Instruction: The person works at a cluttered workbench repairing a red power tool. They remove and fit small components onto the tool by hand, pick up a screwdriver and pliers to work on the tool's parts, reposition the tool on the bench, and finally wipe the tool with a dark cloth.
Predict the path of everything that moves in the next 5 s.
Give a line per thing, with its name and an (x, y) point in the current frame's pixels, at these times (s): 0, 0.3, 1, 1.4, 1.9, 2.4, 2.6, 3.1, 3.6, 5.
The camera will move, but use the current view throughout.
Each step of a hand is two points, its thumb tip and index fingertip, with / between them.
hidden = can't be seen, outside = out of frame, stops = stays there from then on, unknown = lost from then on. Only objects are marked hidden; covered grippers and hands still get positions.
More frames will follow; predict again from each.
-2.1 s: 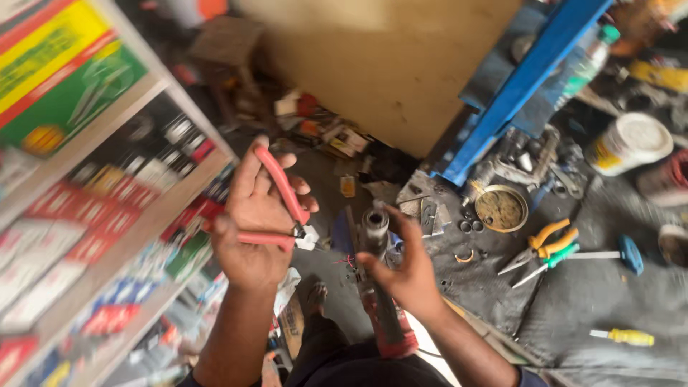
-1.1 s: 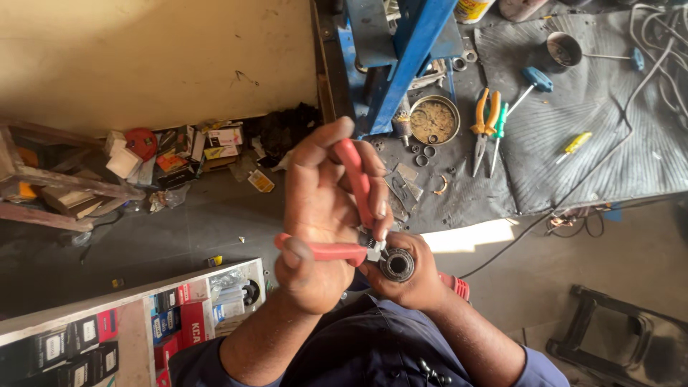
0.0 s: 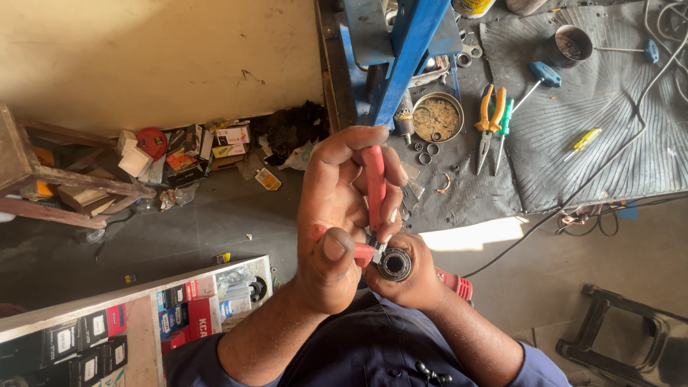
red-handled circlip pliers: (368, 224) (376, 233) (395, 234) (396, 238) (398, 246) (348, 270) (324, 273) (410, 314) (513, 236) (539, 215)
black chuck sleeve: (394, 264) (395, 265) (391, 265) (391, 264) (391, 266) (390, 260) (392, 264) (450, 214) (491, 195) (486, 192)
thin metal snap ring: hidden hidden hidden hidden hidden (396, 296) (383, 301) (491, 332) (524, 236) (547, 240)
left hand: (330, 242)/(374, 136) (333, 264)/(381, 144) (384, 269)/(410, 160) (384, 266)/(413, 167) (368, 250)/(407, 178) (260, 286)/(331, 176) (227, 304)/(305, 184) (314, 360)/(384, 245) (525, 238)/(517, 203) (523, 189)/(505, 136)
right hand: (366, 269)/(382, 261) (366, 272)/(385, 258) (363, 275)/(371, 255) (361, 275)/(373, 254) (362, 275)/(375, 253) (360, 274)/(368, 257) (381, 294)/(387, 238) (438, 237)/(460, 195) (477, 200)/(514, 158) (532, 235)/(538, 237)

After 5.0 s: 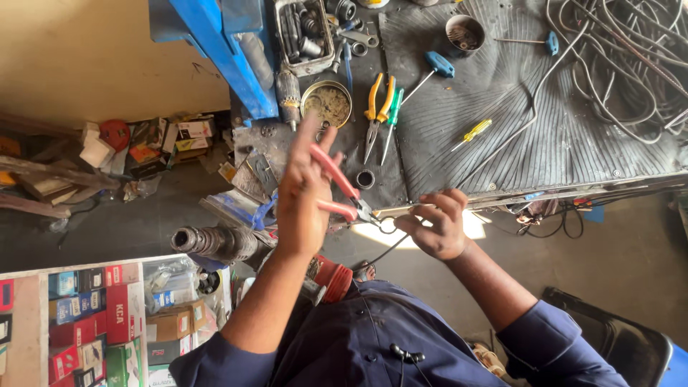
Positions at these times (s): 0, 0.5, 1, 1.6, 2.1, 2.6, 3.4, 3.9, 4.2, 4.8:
red-handled circlip pliers: (344, 196) (352, 198) (322, 190) (255, 284) (79, 296) (62, 282) (66, 278) (175, 334) (360, 286) (418, 159)
thin metal snap ring: (387, 226) (386, 235) (412, 189) (383, 174) stops
black coil spring: hidden hidden hidden hidden hidden (204, 245) (223, 220) (348, 241) (454, 267) (528, 260)
left hand: (310, 166)/(317, 115) (333, 164)/(336, 119) (256, 191)/(273, 124) (152, 352)/(188, 278) outside outside/(7, 240) outside/(23, 230) (99, 348)/(196, 333) (321, 287)/(369, 270) (477, 169)/(499, 137)
right hand: (400, 224)/(396, 224) (395, 235)/(394, 236) (409, 186)/(404, 181) (391, 225)/(399, 194) (291, 268)/(302, 228) (210, 263)/(210, 223) (214, 240)/(234, 204) (345, 254)/(357, 229) (447, 279)/(467, 257) (521, 276)/(542, 252)

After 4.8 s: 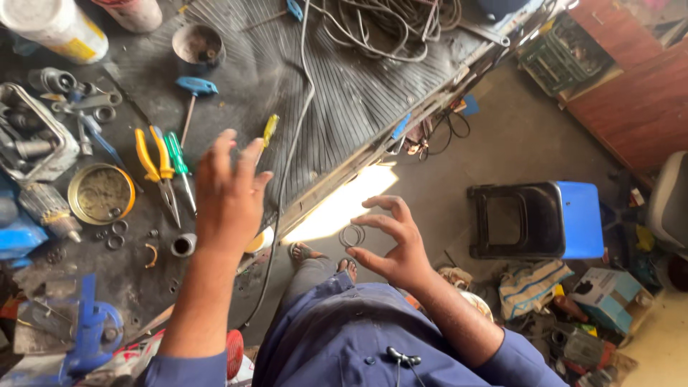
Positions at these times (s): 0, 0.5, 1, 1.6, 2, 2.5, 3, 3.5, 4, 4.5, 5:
red-handled circlip pliers: (192, 209) (218, 123) stops
small yellow screwdriver: (268, 133) (234, 154) (189, 181) outside outside outside outside outside outside outside outside
black coil spring: (351, 235) (302, 192) (270, 167) (223, 169) stops
small metal washer: hidden hidden hidden hidden hidden hidden outside (180, 242) (190, 269) (192, 252) (197, 245)
left hand: (267, 178)/(256, 144) (282, 116)/(259, 105) (208, 188)/(183, 189) outside outside outside outside outside outside outside outside
right hand: (353, 253)/(356, 223) (307, 211)/(299, 181) (265, 177)/(247, 156) (180, 249)/(162, 233) outside outside outside (179, 246)/(176, 238) (177, 265)/(171, 262) (186, 262)/(183, 253) (187, 258)/(187, 247)

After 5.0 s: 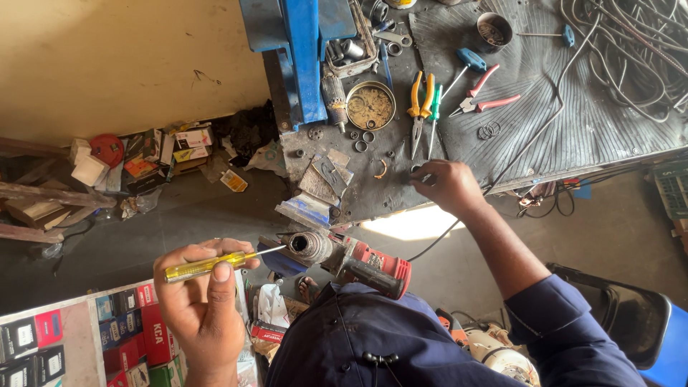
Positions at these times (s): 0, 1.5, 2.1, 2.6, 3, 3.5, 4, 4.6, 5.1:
small yellow screwdriver: (217, 263) (248, 260) (278, 267) (276, 275) (231, 266) (233, 255) (255, 234) (267, 212) (253, 221)
left hand: (224, 265)/(206, 252) (266, 260)/(222, 223) (300, 261)/(283, 249) (298, 262)/(282, 255) (251, 263)/(223, 254) (251, 256)/(226, 245) (273, 237)/(252, 211) (284, 214)/(268, 207) (271, 220)/(254, 205)
right hand: (414, 184)/(415, 176) (341, 235)/(335, 219) (315, 234)/(305, 227) (311, 233)/(305, 227) (311, 234)/(305, 225) (371, 105)/(371, 94) (321, 259)/(329, 237) (309, 252)/(318, 246) (321, 252)/(325, 244)

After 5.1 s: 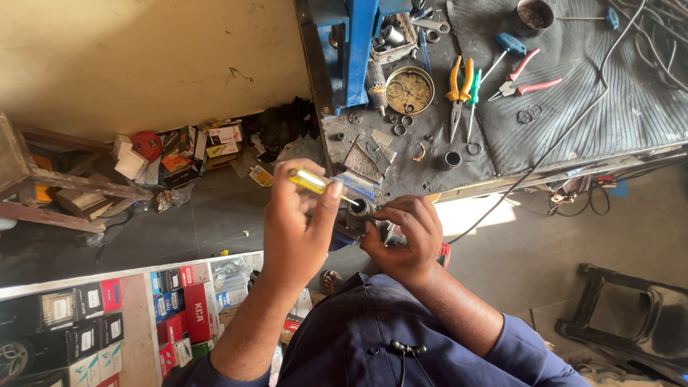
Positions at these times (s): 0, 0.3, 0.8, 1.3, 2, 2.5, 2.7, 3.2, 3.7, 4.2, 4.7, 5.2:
small yellow screwdriver: (318, 186) (282, 217) (284, 225) (339, 223) (360, 220) (361, 243) (371, 223) (372, 265) (310, 227) (326, 174) (344, 179) (357, 169)
left hand: (334, 185)/(318, 172) (299, 216)/(278, 202) (301, 226)/(267, 194) (359, 222)/(340, 204) (361, 237)/(368, 218) (357, 226)/(365, 213) (384, 236)/(387, 218) (384, 253)/(383, 243) (331, 223)/(312, 208) (342, 186)/(329, 137) (358, 194)/(353, 148) (371, 183)/(367, 117)
right hand: (373, 223)/(381, 213) (434, 114)/(436, 109) (411, 84)/(413, 73) (371, 190)/(352, 189) (362, 203)/(344, 205) (357, 200)/(349, 207) (357, 202)/(346, 209) (370, 167)/(360, 172) (421, 94)/(411, 79) (380, 255)/(359, 248) (368, 230)/(356, 222) (369, 229)/(353, 223)

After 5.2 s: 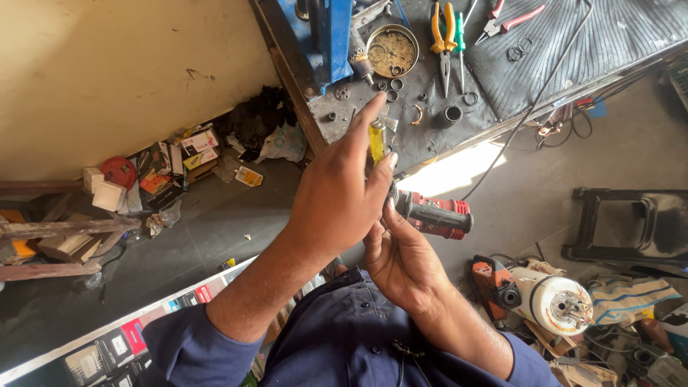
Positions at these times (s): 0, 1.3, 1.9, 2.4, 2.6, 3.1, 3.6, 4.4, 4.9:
small yellow screwdriver: (378, 145) (278, 150) (303, 183) (348, 165) (362, 148) (393, 145) (360, 163) (310, 192) (351, 220)
left hand: (395, 156)/(379, 84) (292, 145)/(257, 108) (318, 182)/(274, 152) (370, 179)/(340, 109) (379, 169)/(363, 90) (398, 168)/(404, 95) (408, 148)/(434, 96) (325, 194)/(277, 156) (363, 213)/(312, 196)
right hand: (391, 205)/(373, 203) (447, 133)/(447, 133) (393, 56)/(392, 42) (446, 148)/(445, 146) (411, 211)/(388, 214) (385, 207)/(363, 195) (368, 208)/(355, 196) (408, 71)/(410, 60) (392, 58)/(388, 44)

